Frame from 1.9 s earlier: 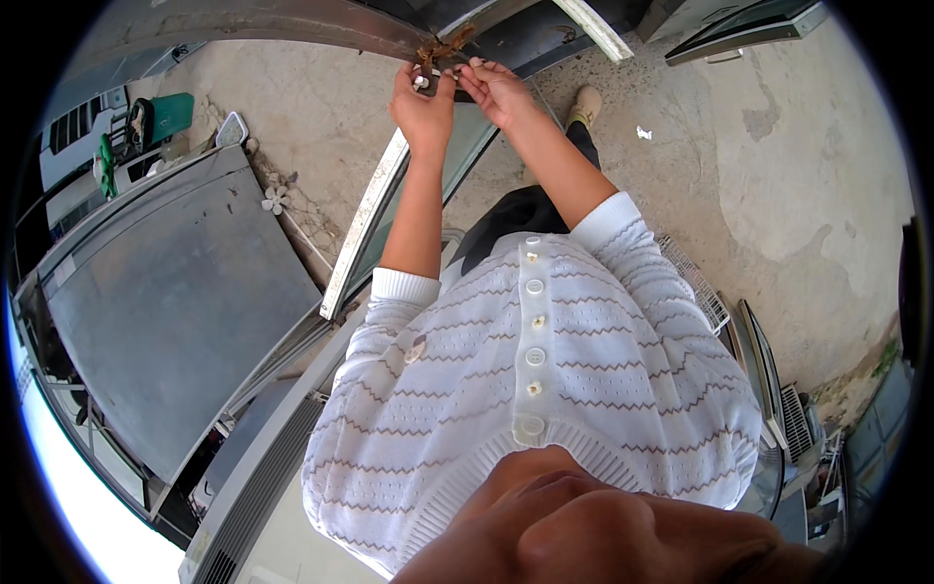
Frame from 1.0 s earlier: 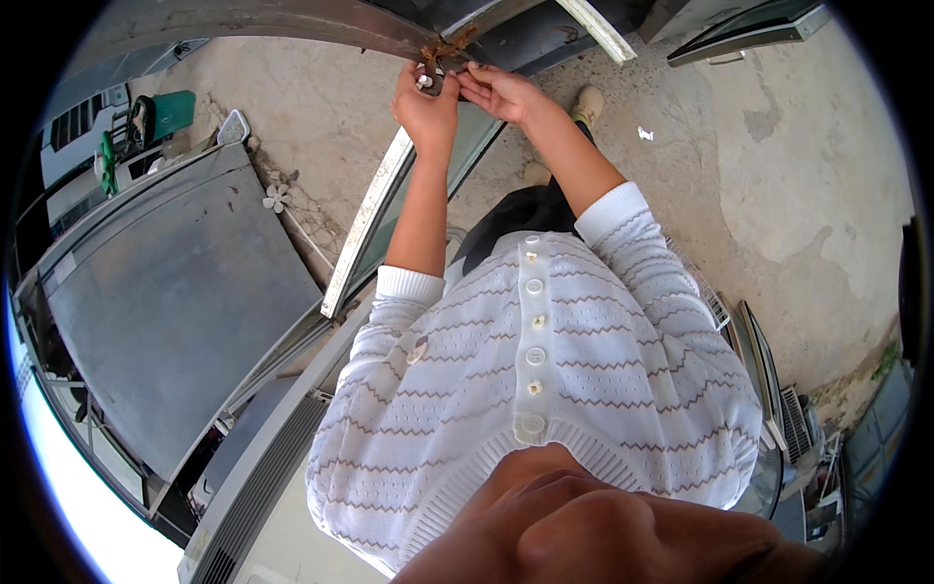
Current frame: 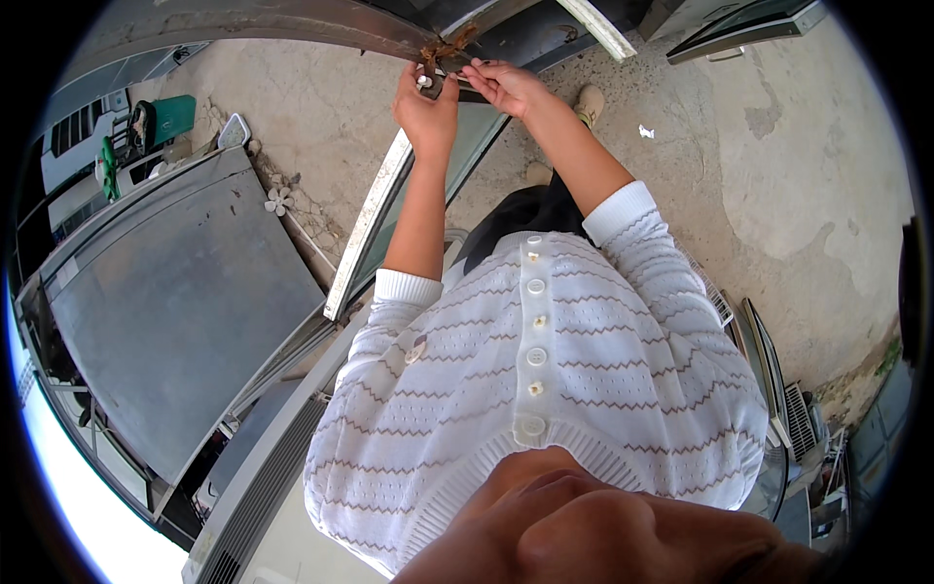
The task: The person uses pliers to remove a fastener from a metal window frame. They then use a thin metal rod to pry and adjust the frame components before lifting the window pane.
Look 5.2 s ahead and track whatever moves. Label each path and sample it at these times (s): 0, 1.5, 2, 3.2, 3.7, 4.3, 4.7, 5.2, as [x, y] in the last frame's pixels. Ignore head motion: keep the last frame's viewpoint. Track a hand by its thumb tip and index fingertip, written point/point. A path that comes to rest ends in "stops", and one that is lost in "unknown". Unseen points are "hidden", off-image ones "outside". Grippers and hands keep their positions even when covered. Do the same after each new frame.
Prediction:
metal-framed glass panel: [393, 209] [395, 208] [416, 184] [430, 183] [424, 189] stops
left hand: [453, 77]/[418, 65] [452, 81]/[429, 54] [360, 154]/[321, 155] [326, 329]/[328, 308] [330, 333]/[329, 315] [333, 330]/[333, 314] stops
right hand: [475, 61]/[479, 62] [426, 82]/[428, 77] [476, 66]/[485, 62] [481, 54]/[485, 59] [475, 61]/[476, 66] stops

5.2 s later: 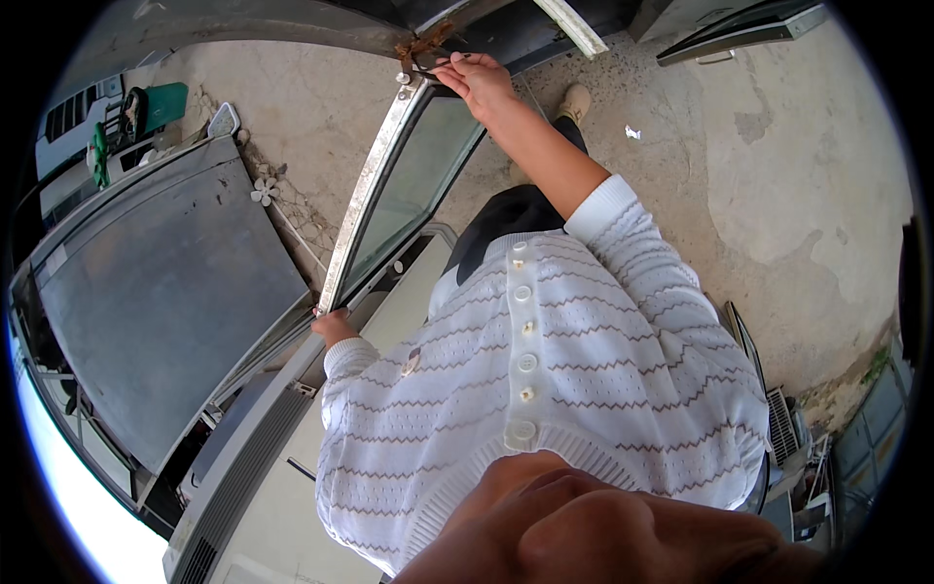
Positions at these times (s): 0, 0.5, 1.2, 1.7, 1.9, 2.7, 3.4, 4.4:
right hand: [453, 52]/[458, 58] [443, 54]/[446, 57] [400, 88]/[406, 84] [458, 54]/[465, 59] [461, 53]/[467, 58] [459, 55]/[463, 60] [435, 56]/[447, 62] [396, 91]/[406, 84]

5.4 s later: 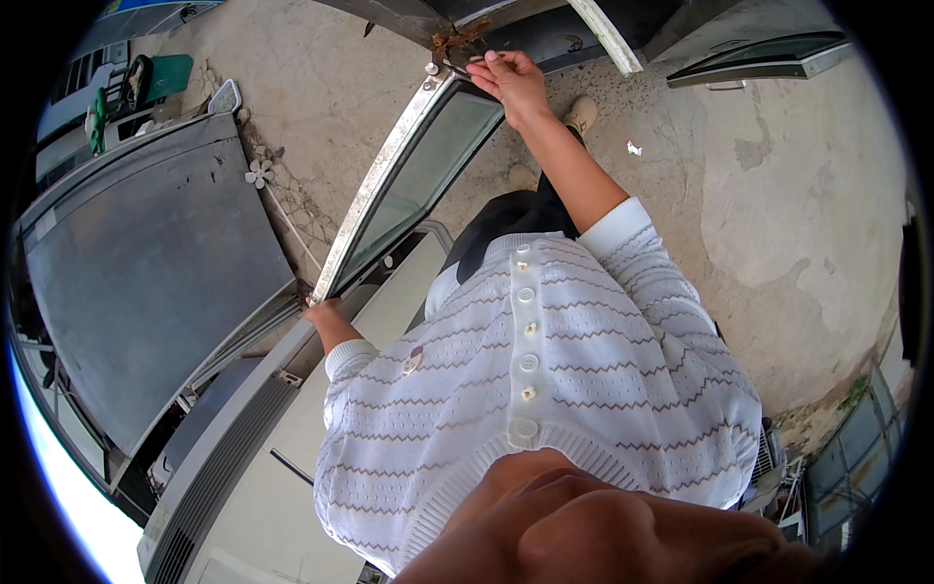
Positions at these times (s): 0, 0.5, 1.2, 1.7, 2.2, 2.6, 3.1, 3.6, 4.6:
right hand: [491, 53]/[490, 57] [485, 58]/[483, 64] [486, 52]/[482, 52] [489, 56]/[485, 59] [485, 55]/[484, 59] [484, 51]/[484, 57] [486, 54]/[489, 59] [485, 49]/[488, 54] [425, 74]/[434, 71]

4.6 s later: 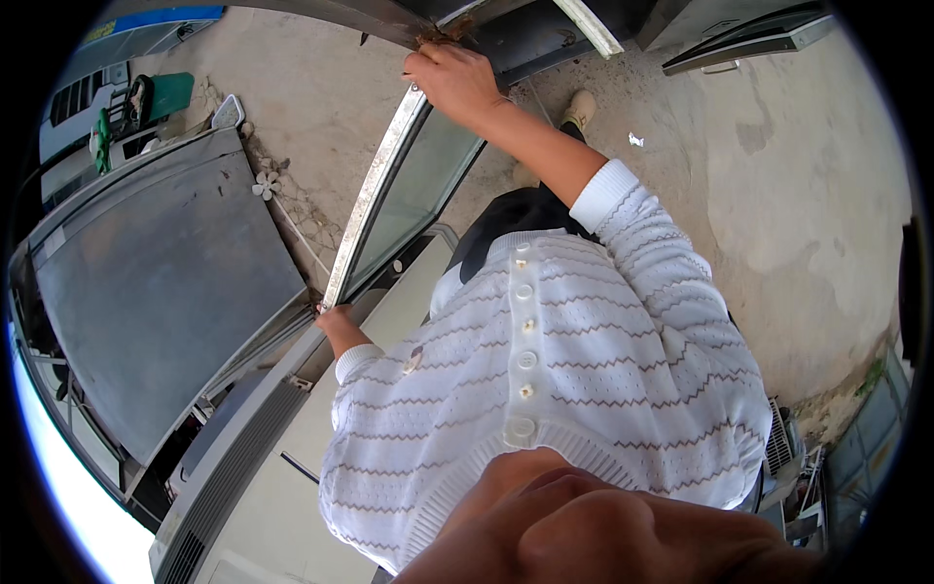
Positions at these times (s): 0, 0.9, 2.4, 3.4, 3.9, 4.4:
right hand: [411, 75]/[419, 71] [470, 46]/[473, 52] [466, 47]/[471, 55] [414, 71]/[419, 65] [416, 75]/[417, 70] [421, 79]/[428, 73]

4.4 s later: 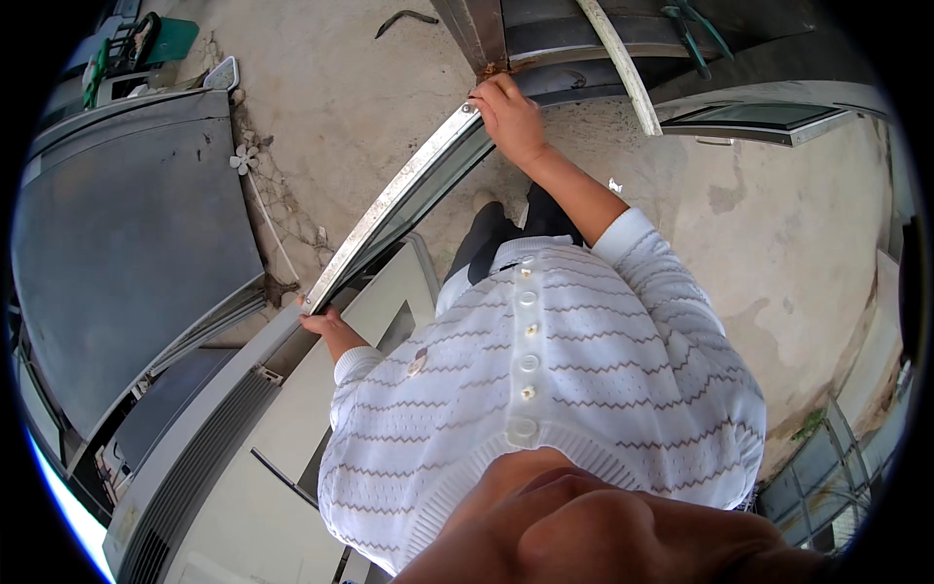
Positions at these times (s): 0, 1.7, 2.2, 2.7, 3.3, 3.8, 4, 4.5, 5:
metal-framed glass panel: [412, 190] [399, 185] [399, 181] [396, 179] [394, 178] [394, 187] [394, 190] [400, 183] [398, 182]
left hand: [299, 313]/[299, 296] [283, 306]/[284, 296] [324, 305]/[318, 302] [319, 303]/[314, 302] [323, 311]/[321, 319] [323, 306]/[320, 302] stops
right hand: [472, 102]/[479, 98] [521, 83]/[520, 84] [514, 88]/[514, 90] [511, 84]/[515, 87] [513, 81]/[518, 83] [473, 94]/[472, 89] [472, 91]/[477, 90] [525, 87]/[524, 91] [516, 84]/[518, 89]

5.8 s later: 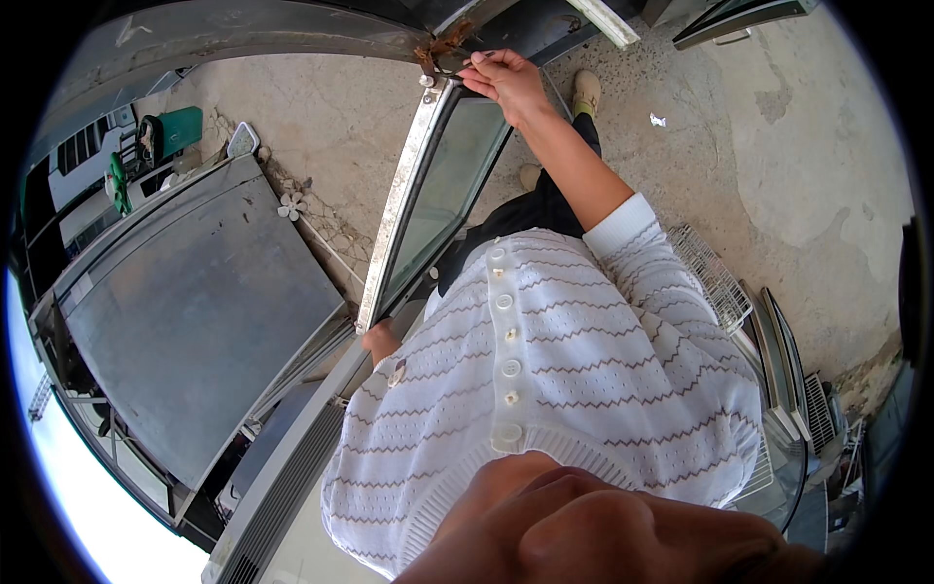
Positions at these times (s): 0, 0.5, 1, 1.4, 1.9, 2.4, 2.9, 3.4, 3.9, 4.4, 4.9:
right hand: [475, 55]/[479, 61] [474, 55]/[480, 63] [471, 54]/[479, 59] [427, 73]/[435, 70] [429, 80]/[436, 74] [476, 52]/[481, 54] [475, 55]/[479, 59] [471, 53]/[477, 55] [425, 73]/[428, 67] [479, 50]/[481, 53] [475, 50]/[478, 53]

